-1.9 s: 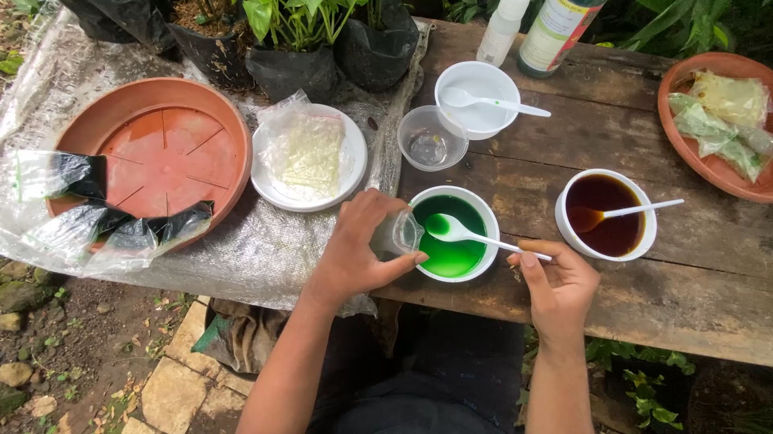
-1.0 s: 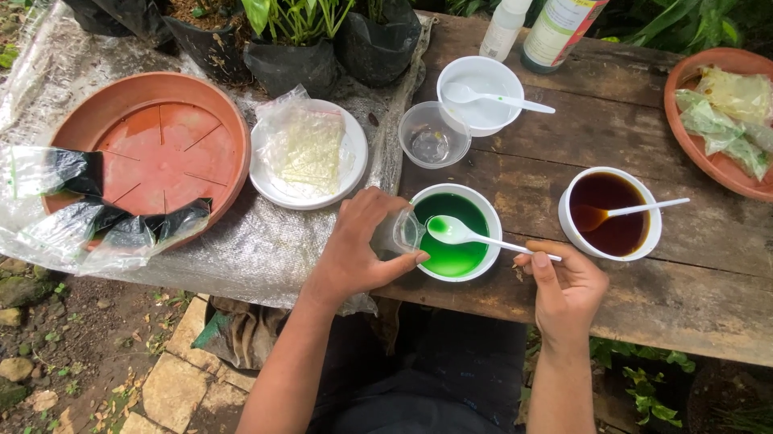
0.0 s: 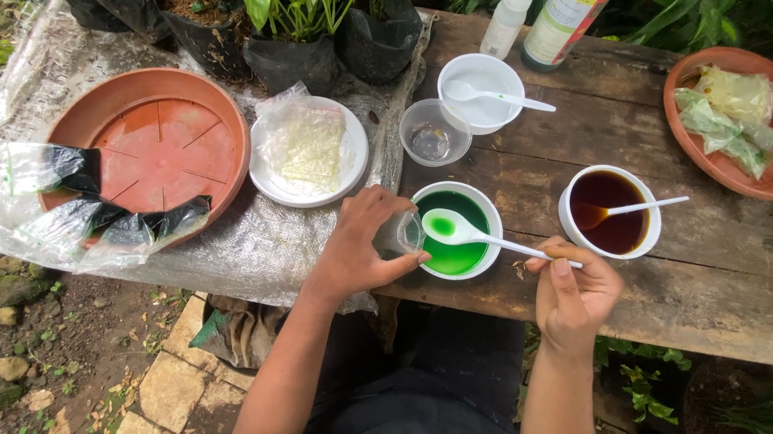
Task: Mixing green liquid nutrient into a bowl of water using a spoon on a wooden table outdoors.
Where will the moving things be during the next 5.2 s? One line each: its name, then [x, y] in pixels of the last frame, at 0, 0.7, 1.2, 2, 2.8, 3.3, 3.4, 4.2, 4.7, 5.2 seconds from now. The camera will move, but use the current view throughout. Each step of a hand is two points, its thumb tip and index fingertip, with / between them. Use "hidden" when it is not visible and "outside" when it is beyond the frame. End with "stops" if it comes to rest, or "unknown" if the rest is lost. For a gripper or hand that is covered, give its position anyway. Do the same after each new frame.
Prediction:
white plastic spoon: [493, 240] [407, 242] [427, 235] [495, 230] [487, 242] [495, 239] [498, 237] [413, 238] [420, 235] [452, 235]
left hand: [429, 260]/[416, 213] [428, 262]/[417, 218] [427, 260]/[416, 215] [425, 257]/[414, 215] [426, 256]/[416, 216] [425, 258]/[414, 216] [425, 257]/[412, 215] [426, 261]/[415, 217] [424, 260]/[410, 216] [429, 280]/[405, 218]
right hand: [554, 256]/[545, 248] [424, 244]/[414, 238] [458, 232]/[444, 226] [574, 228]/[557, 218] [538, 241]/[527, 233] [560, 244]/[547, 234] [566, 243]/[552, 233] [431, 237]/[420, 234] [448, 230]/[435, 228] [510, 231]/[491, 228]

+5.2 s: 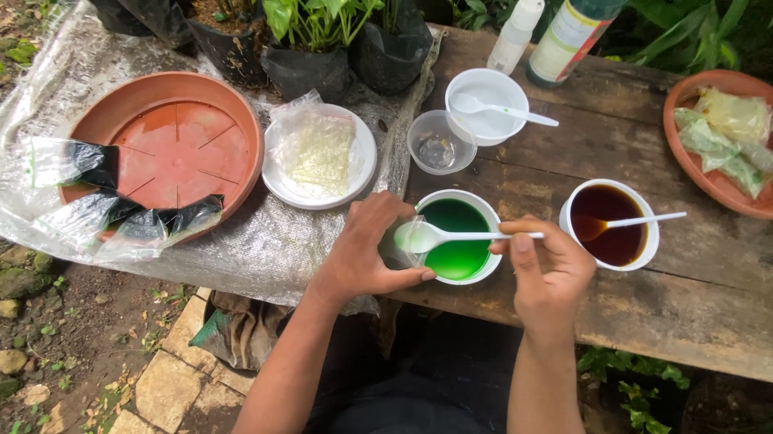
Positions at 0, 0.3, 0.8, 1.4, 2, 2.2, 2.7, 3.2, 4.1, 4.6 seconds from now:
white plastic spoon: [461, 236] [517, 235] [489, 242] [490, 243] [487, 244] [488, 244] [490, 244] [491, 246] [477, 242] [414, 245]
left hand: [436, 280]/[415, 219] [428, 267]/[407, 210] [433, 265]/[408, 207] [431, 261]/[406, 215] [433, 262]/[402, 240] [432, 261]/[403, 238] [429, 261]/[404, 226] [431, 261]/[406, 226] [431, 267]/[413, 224] [433, 268]/[413, 222]
right hand: [517, 234]/[498, 231] [585, 247]/[574, 244] [537, 250]/[525, 243] [540, 252]/[526, 245] [538, 254]/[524, 247] [538, 252]/[524, 247] [543, 254]/[526, 247] [544, 255]/[529, 250] [544, 246]/[529, 237] [434, 234]/[426, 238]

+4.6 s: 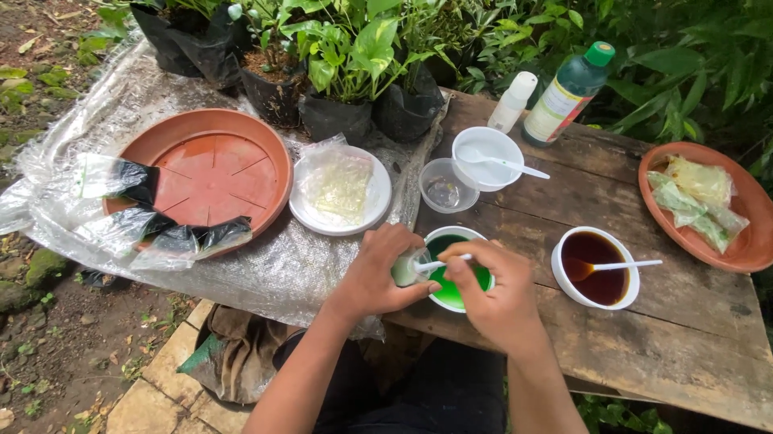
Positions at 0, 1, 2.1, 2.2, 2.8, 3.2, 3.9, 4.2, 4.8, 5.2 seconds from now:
white plastic spoon: [429, 265] [488, 268] [485, 276] [489, 274] [479, 271] [438, 268] [431, 259] [500, 255] [496, 268] [496, 268]
right hand: [447, 256]/[439, 260] [542, 268]/[529, 264] [536, 278]/[521, 274] [543, 279]/[530, 273] [536, 274]/[521, 269] [464, 266]/[452, 263] [447, 250]/[433, 252] [563, 257]/[537, 250] [564, 331]/[562, 345] [408, 398]/[418, 350]

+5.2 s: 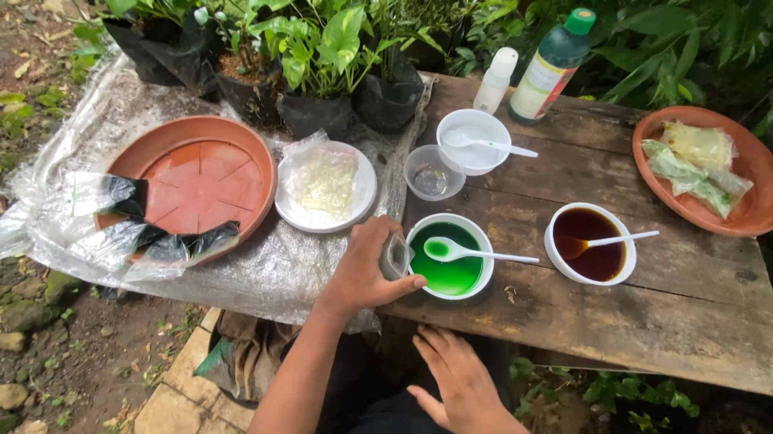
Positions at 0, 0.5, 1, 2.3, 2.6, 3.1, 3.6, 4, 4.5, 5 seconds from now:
white plastic spoon: [477, 253] [477, 253] [477, 253] [477, 253] [477, 253] [477, 253] [473, 241] [468, 228] stops
left hand: [426, 278]/[400, 249] [432, 284]/[404, 239] [432, 282]/[404, 241] [431, 282]/[404, 244] [427, 277]/[403, 249] [425, 270]/[398, 237] [421, 265]/[391, 237] [428, 266]/[395, 235] [430, 266]/[399, 237] [426, 263]/[390, 234]
right hand: [407, 388]/[414, 340] [428, 319]/[447, 274] [439, 320]/[454, 279] [431, 320]/[447, 276] [423, 327]/[445, 264] [489, 312]/[507, 300] [504, 236]/[476, 211] [488, 219]/[484, 221] [479, 220]/[490, 230] [481, 218]/[498, 231]

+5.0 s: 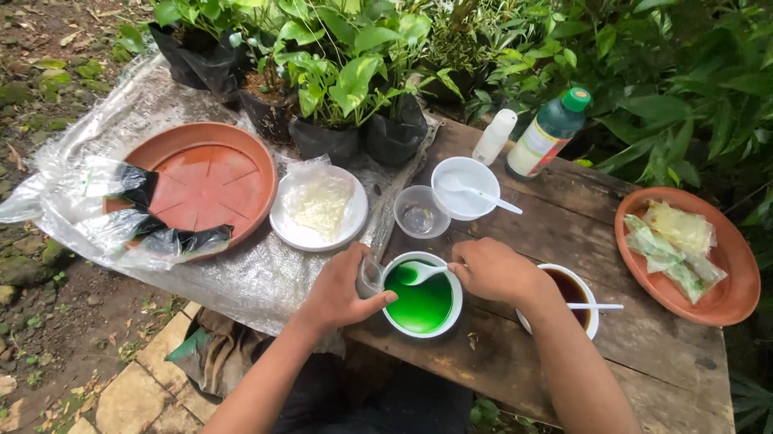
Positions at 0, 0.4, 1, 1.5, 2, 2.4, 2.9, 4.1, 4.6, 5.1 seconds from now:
white plastic spoon: [440, 269] [441, 270] [444, 267] [444, 257] [416, 263] [405, 254] [399, 258] [400, 282] [410, 271] [451, 272]
left hand: [396, 297]/[369, 263] [399, 300]/[369, 256] [391, 294]/[370, 257] [395, 295]/[370, 256] [394, 298]/[375, 256] [387, 298]/[374, 252] [383, 299]/[370, 251] [399, 302]/[390, 270] [397, 302]/[385, 263] [392, 289]/[375, 256]
right hand: [454, 263]/[468, 279] [453, 263]/[468, 279] [459, 260]/[474, 278] [470, 251]/[475, 269] [435, 262]/[437, 269] [427, 260]/[425, 260] [423, 262]/[422, 260] [421, 287]/[426, 288] [436, 281]/[442, 276] [476, 268]/[481, 282]

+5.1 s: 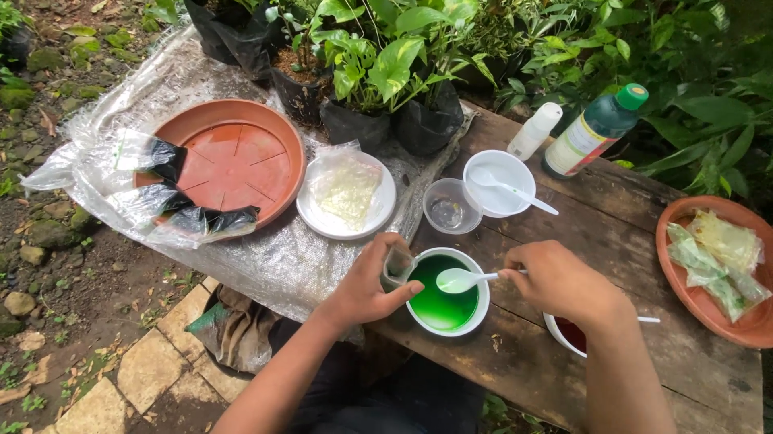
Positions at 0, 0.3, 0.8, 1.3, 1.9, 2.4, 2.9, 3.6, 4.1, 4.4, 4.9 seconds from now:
white plastic spoon: [483, 276] [478, 271] [481, 269] [483, 268] [485, 265] [447, 255] [433, 265] [494, 255] [475, 273] [475, 276] [469, 276]
left hand: [422, 289]/[405, 254] [420, 293]/[401, 258] [416, 297]/[396, 263] [421, 313]/[403, 262] [417, 307]/[399, 260] stops
right hand: [510, 273]/[514, 288] [499, 264]/[514, 282] [501, 263]/[515, 280] [506, 261]/[521, 280] [514, 258]/[521, 280] [477, 260]/[473, 266] [461, 273]/[463, 268] [514, 259]/[522, 272] [498, 271]/[511, 281] [503, 272]/[516, 280] [496, 274]/[502, 274]

